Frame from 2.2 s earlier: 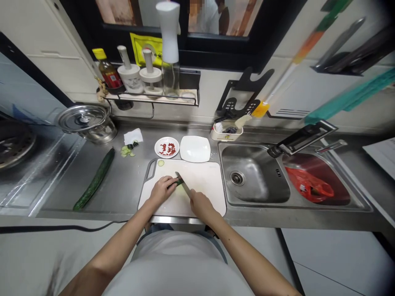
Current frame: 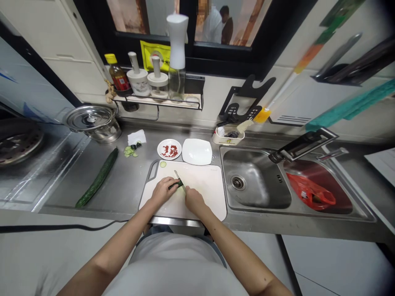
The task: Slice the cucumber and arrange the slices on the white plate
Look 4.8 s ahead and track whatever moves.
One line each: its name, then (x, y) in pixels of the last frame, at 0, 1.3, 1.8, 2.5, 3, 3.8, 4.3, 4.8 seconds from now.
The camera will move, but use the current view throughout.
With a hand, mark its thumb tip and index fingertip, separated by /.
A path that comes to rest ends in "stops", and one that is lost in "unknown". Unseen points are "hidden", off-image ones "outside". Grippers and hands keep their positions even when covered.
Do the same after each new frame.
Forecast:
kitchen knife with black handle: (183, 186) (181, 181) (183, 185) (180, 180) (184, 187) (198, 189) (201, 191) (198, 190)
thin cucumber slice: hidden hidden hidden hidden hidden (190, 183) (187, 185) (174, 173)
left hand: (178, 185)/(181, 181) (177, 185)/(180, 181) (177, 185)/(180, 181) (177, 185)/(180, 181) (177, 185)/(180, 182) (172, 177)/(173, 172) (186, 185)/(187, 182) (172, 171)/(171, 173)
right hand: (189, 194)/(185, 192) (186, 189)/(183, 188) (190, 194)/(187, 193) (185, 187)/(182, 185) (192, 195)/(188, 193) (206, 196)/(200, 190) (203, 193)/(197, 184) (207, 195)/(200, 186)

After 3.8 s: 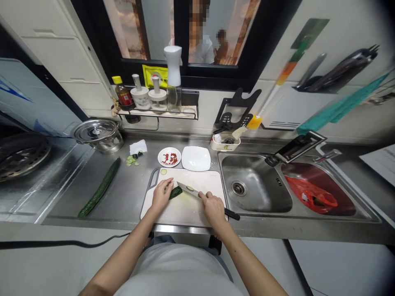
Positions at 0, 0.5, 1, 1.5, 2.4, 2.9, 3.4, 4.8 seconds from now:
kitchen knife with black handle: (197, 194) (201, 196) (198, 196) (200, 195) (200, 193) (194, 188) (187, 191) (187, 195)
thin cucumber slice: (190, 188) (186, 190) (174, 179) (166, 172) stops
left hand: (172, 183)/(173, 179) (185, 191)/(187, 188) (172, 178)/(172, 180) (164, 172)/(164, 169) (165, 170)/(165, 169) (177, 187)/(178, 186) stops
right hand: (205, 201)/(200, 195) (203, 198)/(196, 190) (206, 200)/(200, 192) (209, 200)/(202, 191) (209, 199)/(203, 190) (199, 194)/(196, 198) (192, 197)/(190, 198) (196, 204)/(192, 204)

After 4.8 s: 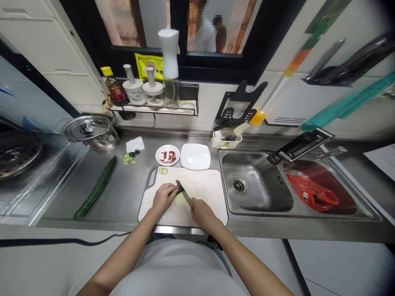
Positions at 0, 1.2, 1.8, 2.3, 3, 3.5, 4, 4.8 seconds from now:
right hand: (195, 205)/(191, 205) (191, 202)/(187, 200) (189, 200)/(186, 198) (190, 202)/(186, 201) (190, 202)/(187, 201) (188, 201)/(185, 198) (193, 208)/(189, 206) (192, 206)/(188, 204)

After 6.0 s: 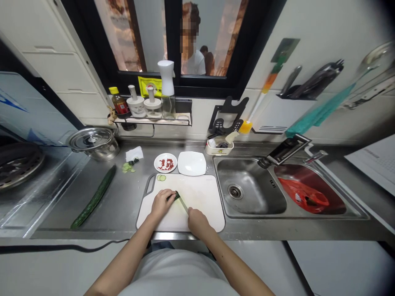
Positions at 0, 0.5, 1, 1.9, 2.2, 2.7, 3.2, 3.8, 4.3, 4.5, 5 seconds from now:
kitchen knife with black handle: (185, 206) (192, 204) (194, 201) (196, 204) (197, 200) (198, 199) (200, 194) (198, 187) (187, 195) (184, 195) (183, 197)
thin cucumber slice: hidden hidden (184, 196) (171, 186) (166, 179) stops
left hand: (175, 195)/(176, 194) (173, 194)/(174, 190) (175, 188)/(176, 186) (171, 185)/(170, 185) (165, 179)/(164, 177) (164, 178)/(164, 177) (162, 179)/(162, 176) (167, 191)/(169, 190) (175, 197)/(176, 193) stops
right hand: (193, 216)/(189, 214) (201, 212)/(197, 211) (204, 206)/(197, 197) (207, 208)/(199, 198) (208, 208)/(201, 197) (209, 207)/(202, 197) (208, 202)/(204, 195) (200, 196)/(197, 199) (191, 200)/(190, 204) (189, 202)/(188, 204) (188, 203)/(187, 205)

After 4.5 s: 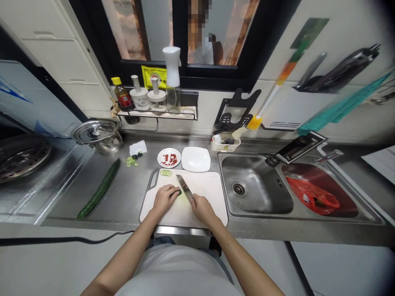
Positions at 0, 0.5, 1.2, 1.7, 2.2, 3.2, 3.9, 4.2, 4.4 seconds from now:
right hand: (192, 199)/(191, 200) (191, 200)/(190, 201) (197, 208)/(193, 208) (192, 203)/(189, 203) (194, 206)/(191, 206) (191, 204)/(187, 202) stops

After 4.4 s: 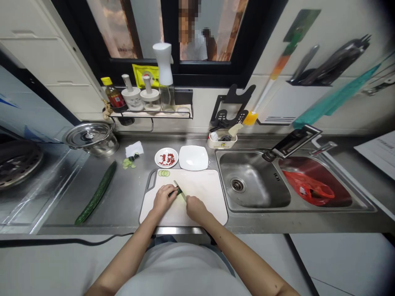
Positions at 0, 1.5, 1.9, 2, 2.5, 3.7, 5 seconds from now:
kitchen knife with black handle: (183, 195) (182, 195) (182, 194) (182, 192) (182, 194) (180, 190) (193, 202)
right hand: (190, 204)/(187, 203) (189, 204)/(186, 203) (189, 203)/(186, 202) (189, 203)/(185, 201) (189, 204)/(186, 202) (187, 199)/(185, 198) (202, 213)/(199, 211)

